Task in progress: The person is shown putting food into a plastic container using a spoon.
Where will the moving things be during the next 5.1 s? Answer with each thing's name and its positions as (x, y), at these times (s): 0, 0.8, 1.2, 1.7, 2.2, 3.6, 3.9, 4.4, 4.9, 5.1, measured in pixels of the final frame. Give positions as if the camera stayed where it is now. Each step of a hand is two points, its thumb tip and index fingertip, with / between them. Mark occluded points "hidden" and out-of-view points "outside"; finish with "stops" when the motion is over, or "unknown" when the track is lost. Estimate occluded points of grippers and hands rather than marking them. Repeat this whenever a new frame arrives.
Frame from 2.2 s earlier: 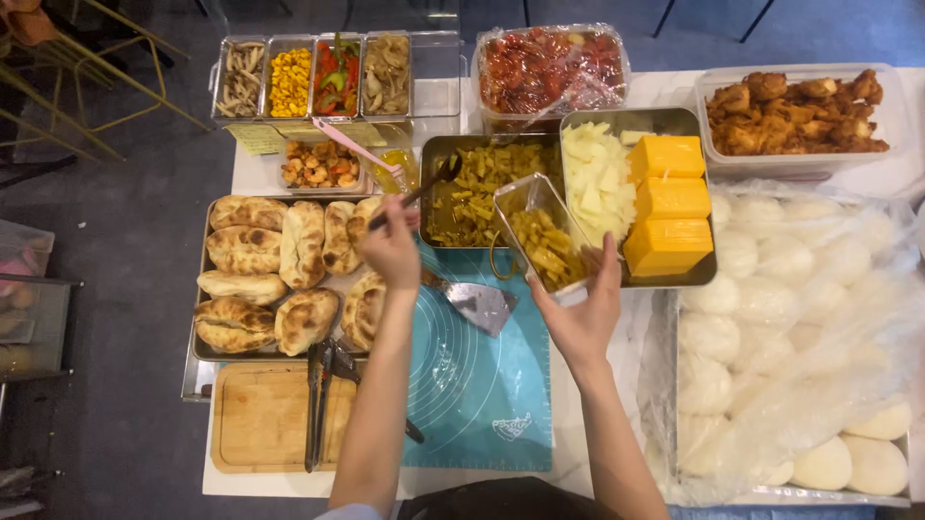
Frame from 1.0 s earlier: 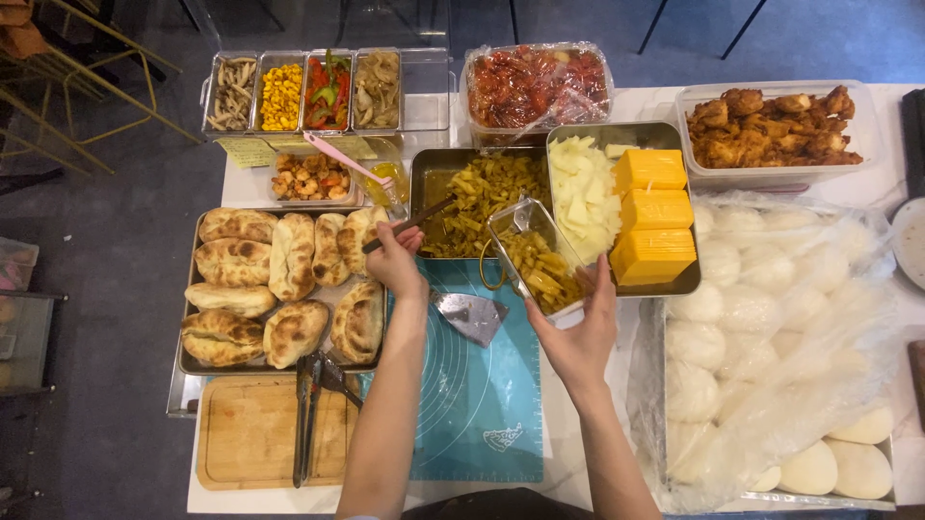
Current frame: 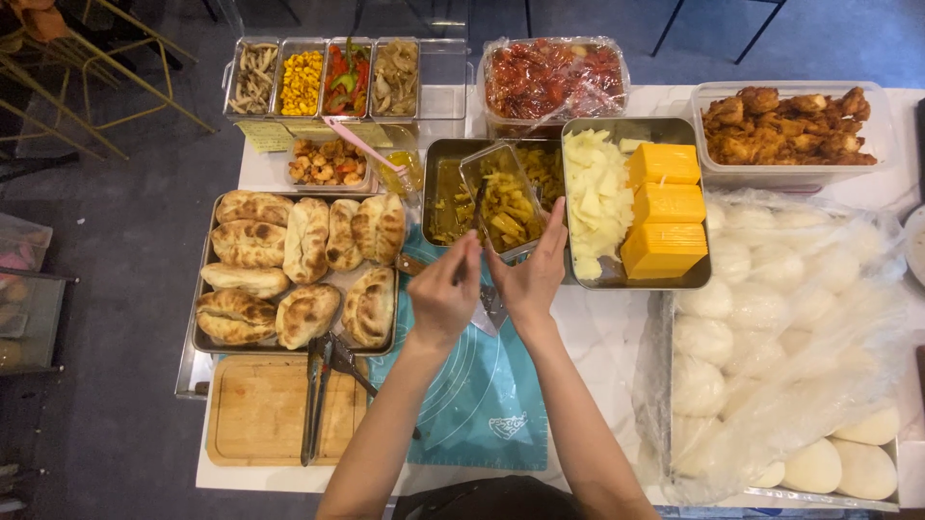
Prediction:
small clear plastic container: (503, 201) (567, 208) (589, 213) (591, 223) (587, 221) (516, 213) (515, 217) (514, 216) (553, 221) (559, 221)
long dark wooden spoon: (474, 228) (416, 221) (445, 226) (456, 219) (452, 218) (500, 251) (506, 257) (478, 258) (428, 211) (449, 208)
left hand: (476, 247)/(470, 235) (402, 193)/(410, 219) (420, 221)/(437, 221) (424, 213)/(445, 217) (411, 224)/(432, 223) (506, 278)/(500, 266) (502, 288)/(501, 278) (451, 289)/(459, 282) (428, 212)/(431, 205) (425, 203)/(445, 208)
right hand: (485, 242)/(567, 198) (551, 254)/(648, 214) (568, 259)/(670, 223) (571, 268)/(668, 234) (568, 265)/(667, 233) (501, 259)/(580, 224) (494, 259)/(583, 229) (497, 258)/(582, 229) (532, 265)/(623, 240) (537, 265)/(629, 241)

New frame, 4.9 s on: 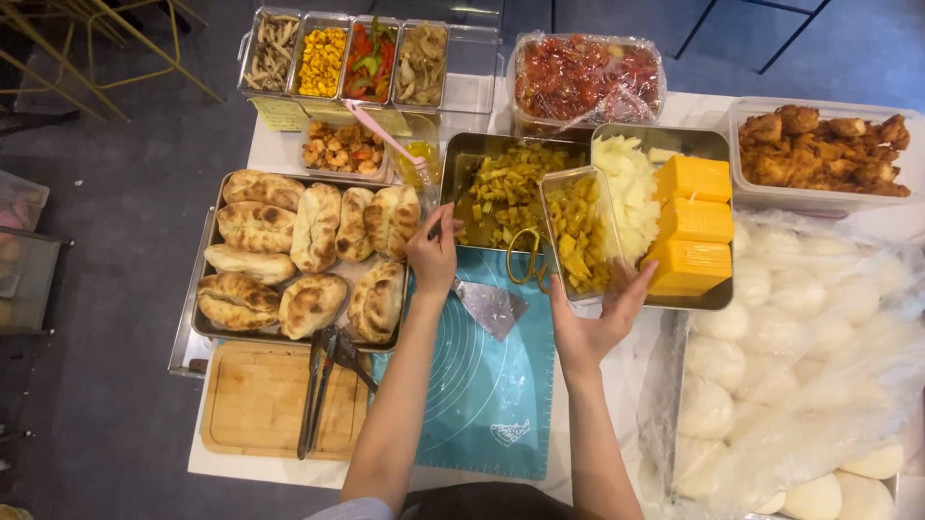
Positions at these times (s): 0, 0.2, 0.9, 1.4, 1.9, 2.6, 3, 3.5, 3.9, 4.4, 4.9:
small clear plastic container: (582, 234) (588, 235) (607, 236) (586, 234) (541, 215) (542, 239) (543, 242) (556, 241) (599, 259) (626, 257) (617, 260)
long dark wooden spoon: (448, 211) (468, 208) (465, 211) (444, 203) (437, 205) (511, 274) (521, 290) (483, 261) (441, 211) (468, 191) (476, 209)
left hand: (448, 212)/(451, 205) (444, 201)/(463, 207) (429, 211)/(453, 211) (401, 207)/(425, 203) (395, 207)/(423, 198) (494, 299)/(496, 287) (514, 332)/(506, 326) (453, 302)/(463, 296) (444, 205)/(447, 198) (457, 177)/(472, 187) (443, 203)/(464, 205)
right hand: (555, 278)/(657, 262) (561, 278)/(662, 263) (576, 280)/(682, 264) (561, 274)/(664, 250) (518, 252)/(612, 223) (517, 279)/(615, 259) (520, 284)/(617, 265) (530, 280)/(630, 264) (571, 304)/(682, 290) (594, 302)/(708, 292) (588, 304)/(698, 291)

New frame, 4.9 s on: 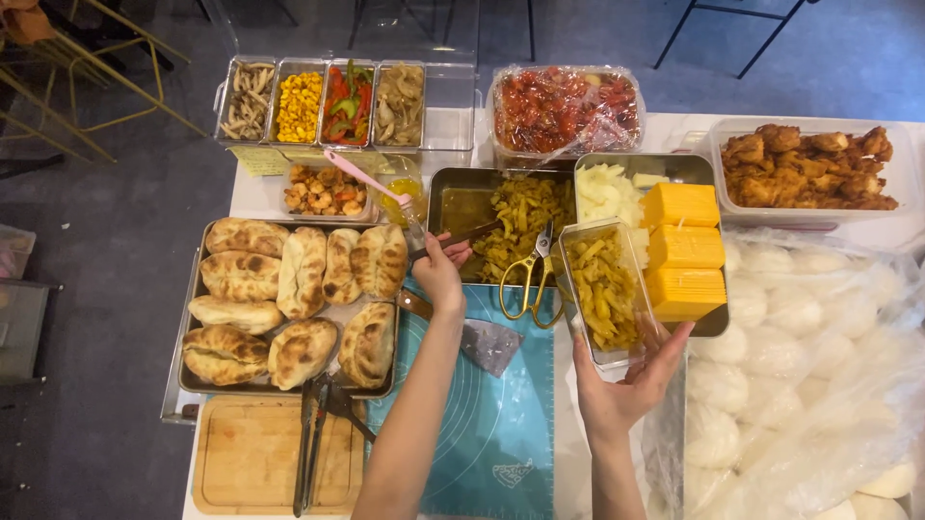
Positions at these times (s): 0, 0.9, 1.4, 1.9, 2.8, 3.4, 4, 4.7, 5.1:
small clear plastic container: (607, 292) (539, 300) (571, 386) (568, 446) (582, 446) (616, 418) stops
long dark wooden spoon: (461, 238) (406, 242) (502, 322) (490, 461) (490, 444) (437, 255) (433, 263) (444, 292) (466, 285)
left hand: (427, 235)/(449, 235) (339, 238)/(376, 237) (442, 297)/(470, 304) (459, 493)/(467, 471) (454, 468)/(462, 455) (421, 248)/(432, 251) (435, 232)/(436, 247) (424, 297)/(436, 299) (456, 316)/(462, 294)
right hand: (580, 339)/(693, 324) (534, 328)/(618, 273) (593, 397)/(629, 285) (588, 439)/(631, 316) (582, 465)/(647, 377) (598, 455)/(674, 427) (515, 300)/(537, 291) (530, 319)/(555, 309) (522, 324)/(547, 313)

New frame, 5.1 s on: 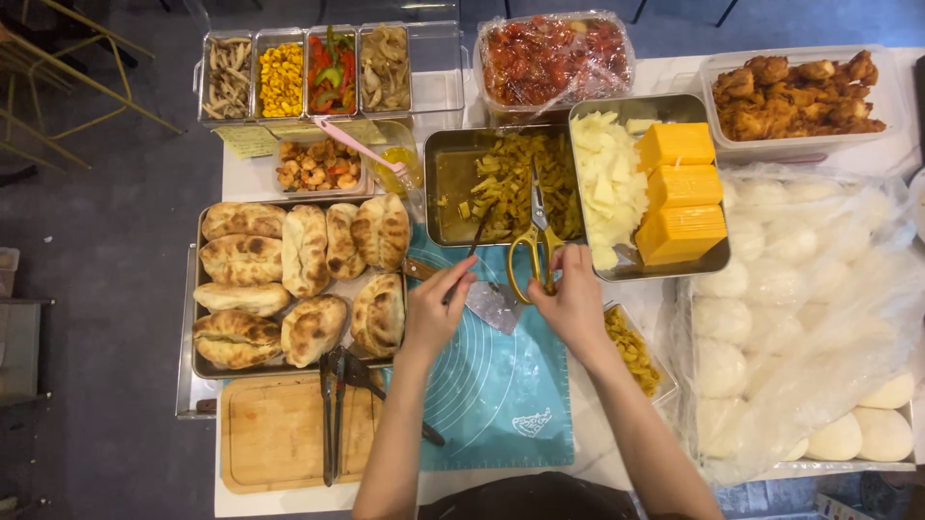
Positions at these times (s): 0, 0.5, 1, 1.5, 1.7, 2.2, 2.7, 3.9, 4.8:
small clear plastic container: (636, 354) (636, 354) (636, 354) (636, 354) (636, 354) (636, 354) (628, 368) (593, 296) (527, 204)
long dark wooden spoon: (474, 246) (498, 270) (509, 250) (508, 248) (502, 256) (448, 178) (453, 210) (437, 215) (434, 184)
gold-handled scissors: (536, 238) (480, 210) (439, 213) (465, 216) (463, 234) stops
left hand: (467, 276)/(471, 255) (510, 290)/(506, 273) (535, 296)/(526, 272) (527, 295)/(515, 268) (513, 274)/(509, 252) (464, 169)/(457, 166) (431, 189)/(455, 205) (389, 206)/(426, 206) (363, 164)/(413, 174)
right hand: (531, 280)/(556, 266) (491, 233)/(514, 214) (438, 246)/(438, 219) (435, 268)/(451, 247) (549, 373)/(563, 356) (589, 407)/(679, 384) (601, 402)/(661, 380) (559, 324)/(624, 282) (522, 243)/(567, 179)

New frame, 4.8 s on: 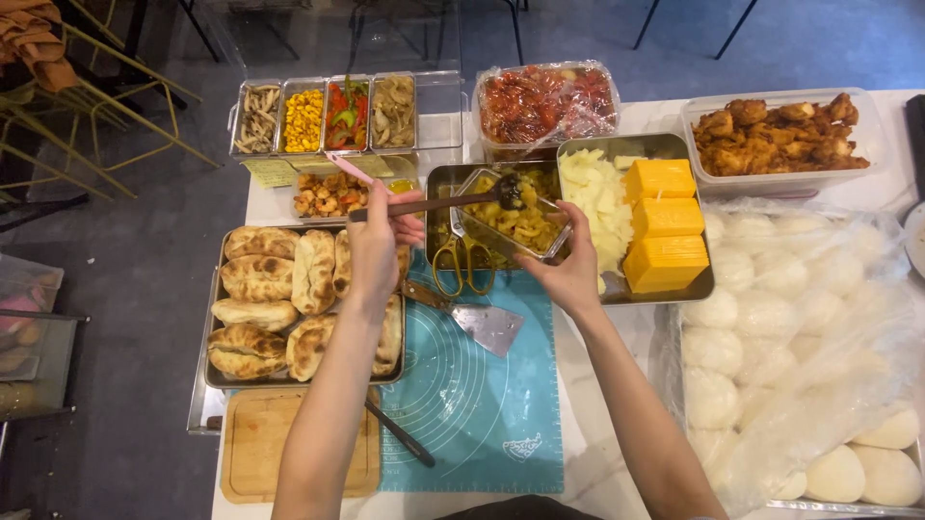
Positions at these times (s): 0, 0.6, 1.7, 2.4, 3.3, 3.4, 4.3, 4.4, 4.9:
small clear plastic container: (512, 217) (517, 214) (598, 203) (615, 216) (577, 230) (563, 233) (530, 234) (534, 235) (536, 241)
long dark wooden spoon: (437, 204) (448, 213) (433, 208) (472, 227) (426, 170) (430, 168) (486, 228) (462, 225) (428, 233)
left hand: (375, 184)/(418, 195) (432, 213)/(443, 216) (412, 189)/(432, 203) (442, 205)/(469, 221) (352, 149)/(397, 163) (357, 141)/(403, 156) (457, 235)/(469, 237) (426, 227)/(444, 234) (380, 220)/(404, 233)
right hand: (517, 259)/(557, 202) (526, 257)/(565, 198) (594, 256)/(656, 198) (611, 271)/(678, 213) (583, 273)/(631, 211) (575, 274)/(610, 208) (554, 280)/(574, 204) stops

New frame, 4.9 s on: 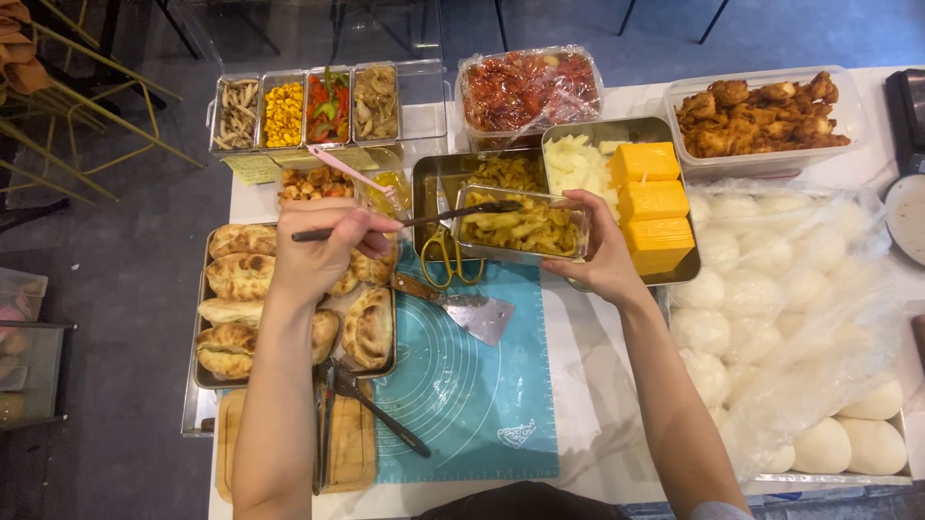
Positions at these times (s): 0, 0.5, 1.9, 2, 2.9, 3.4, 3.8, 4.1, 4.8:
small clear plastic container: (522, 227) (515, 228) (547, 226) (580, 235) (638, 267) (639, 267) (615, 253) (579, 240) (514, 232)
long dark wooden spoon: (412, 221) (448, 238) (397, 189) (410, 174) (469, 201) (468, 206) (446, 207) (419, 182) (438, 205)
left hand: (363, 209)/(388, 222) (402, 223)/(425, 240) (348, 194)/(391, 200) (355, 164)/(396, 179) (434, 178)/(461, 192) (430, 188)/(462, 201) (404, 193)/(438, 200) (358, 171)/(402, 177) (386, 171)/(423, 195)
right hand: (543, 270)/(563, 194) (539, 274)/(560, 195) (563, 276)/(596, 204) (587, 286)/(635, 218) (632, 318)/(704, 262) (633, 318)/(701, 264) (611, 300)/(677, 247) (581, 287)/(634, 232) (540, 273)/(552, 200)

